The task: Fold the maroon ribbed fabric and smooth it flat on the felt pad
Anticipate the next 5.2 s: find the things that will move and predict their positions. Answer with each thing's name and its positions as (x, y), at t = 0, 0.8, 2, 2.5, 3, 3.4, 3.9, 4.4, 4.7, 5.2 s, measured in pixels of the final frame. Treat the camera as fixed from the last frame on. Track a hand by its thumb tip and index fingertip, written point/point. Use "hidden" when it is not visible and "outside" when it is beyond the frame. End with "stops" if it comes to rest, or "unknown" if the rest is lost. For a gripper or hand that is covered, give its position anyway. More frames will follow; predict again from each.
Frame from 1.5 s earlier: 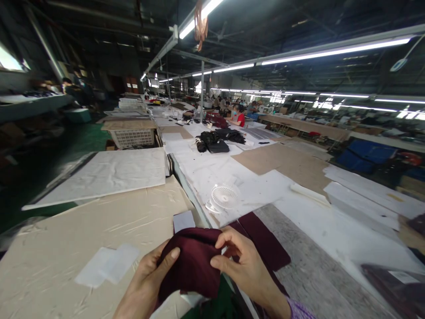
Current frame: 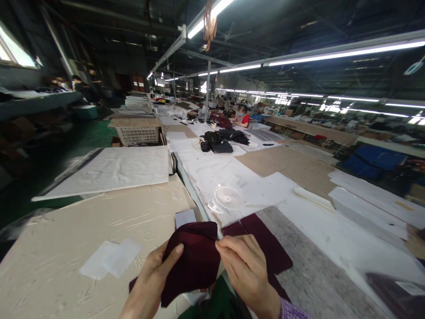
stack of maroon fabric pieces: (192, 259) (199, 255) (192, 255) (196, 267) (196, 269) (193, 271) (192, 282) (192, 276) (192, 278) (180, 266)
left hand: (188, 248)/(190, 235) (186, 239)/(187, 235) (171, 235)/(185, 231) (165, 256)/(186, 236) (186, 262)/(188, 236) (184, 257)/(184, 236) (184, 266)/(186, 238) (172, 250)/(185, 237) (161, 246)/(183, 234) (158, 240)/(180, 232)
right hand: (224, 247)/(215, 250) (212, 271)/(222, 275) unknown

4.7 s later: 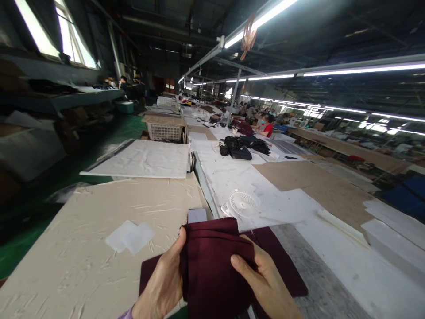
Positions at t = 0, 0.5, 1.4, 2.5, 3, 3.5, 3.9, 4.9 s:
stack of maroon fabric pieces: (215, 268) (206, 253) (215, 267) (207, 266) (202, 257) (193, 243) (209, 257) (207, 266)
left hand: (190, 231)/(206, 227) (188, 226)/(203, 224) (190, 247)/(204, 235) (204, 254)/(209, 250) (198, 243)/(200, 235) (184, 231)/(185, 221) (204, 243)/(206, 241) (197, 249)/(199, 238)
right hand: (232, 253)/(223, 238) (239, 278)/(237, 284) (229, 249)/(221, 237) (219, 267)/(219, 245) (225, 248)/(227, 257) (211, 270)/(211, 268) (223, 248)/(219, 252) (241, 241)/(233, 228)

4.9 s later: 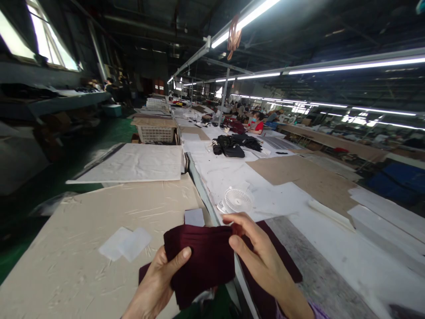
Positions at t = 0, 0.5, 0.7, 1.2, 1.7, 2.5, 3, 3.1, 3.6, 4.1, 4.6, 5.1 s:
stack of maroon fabric pieces: (202, 261) (197, 271) (195, 268) (196, 268) (202, 276) (197, 276) (200, 253) (204, 253) (209, 262) (205, 268) (208, 262) (206, 262)
left hand: (192, 246)/(194, 237) (191, 251)/(195, 244) (189, 247)/(193, 245) (197, 254)/(204, 263) (196, 262)/(201, 273) (193, 262)/(199, 258) (193, 239)/(196, 231) (197, 240)/(200, 232) (173, 228)/(197, 224) (185, 233)/(196, 235) (170, 241)/(195, 232) (197, 245)/(199, 233)
right hand: (233, 235)/(226, 223) (218, 248)/(230, 261) (219, 250)/(229, 259) (209, 267)/(212, 253) (215, 252)/(209, 254) (216, 267)/(194, 246) (218, 260)/(212, 234) (218, 252)/(212, 235) (223, 252)/(216, 244) (220, 258)/(211, 247) (221, 249)/(213, 240) (225, 244)/(224, 229)

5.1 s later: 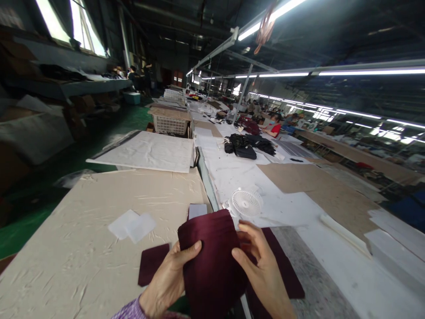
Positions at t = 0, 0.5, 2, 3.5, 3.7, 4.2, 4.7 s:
stack of maroon fabric pieces: (212, 262) (212, 269) (210, 270) (209, 273) (209, 273) (216, 273) (227, 278)
left hand: (205, 243)/(208, 231) (205, 251)/(208, 240) (205, 248)/(209, 240) (203, 256)/(206, 242) (202, 253)/(205, 244) (214, 255)/(213, 243) (224, 259)/(225, 247)
right hand: (235, 248)/(234, 231) (227, 245)/(228, 243) (239, 246)/(236, 237) (222, 250)/(223, 240) (227, 251)/(235, 225) (234, 255)/(235, 236) (253, 259)/(247, 254)

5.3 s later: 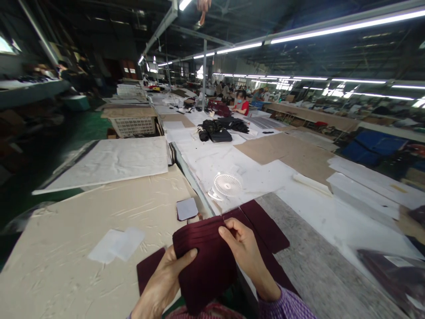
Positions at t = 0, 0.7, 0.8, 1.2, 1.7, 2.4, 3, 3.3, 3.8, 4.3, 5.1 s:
stack of maroon fabric pieces: (205, 261) (198, 262) (197, 260) (197, 257) (200, 258) (315, 258) (286, 243) (282, 244) (279, 243) stops
left hand: (198, 249)/(201, 237) (189, 247)/(191, 230) (188, 246)/(189, 228) (190, 246)/(189, 227) (194, 247)/(191, 231) (239, 223)/(237, 216) (246, 225)/(242, 213) unknown
right hand: (221, 227)/(223, 235) (218, 244)/(215, 233) (217, 243)/(216, 239) (218, 234)/(226, 246) (219, 241)/(218, 233) (322, 250)/(319, 257) (286, 231)/(285, 236) (282, 232)/(283, 236) stops

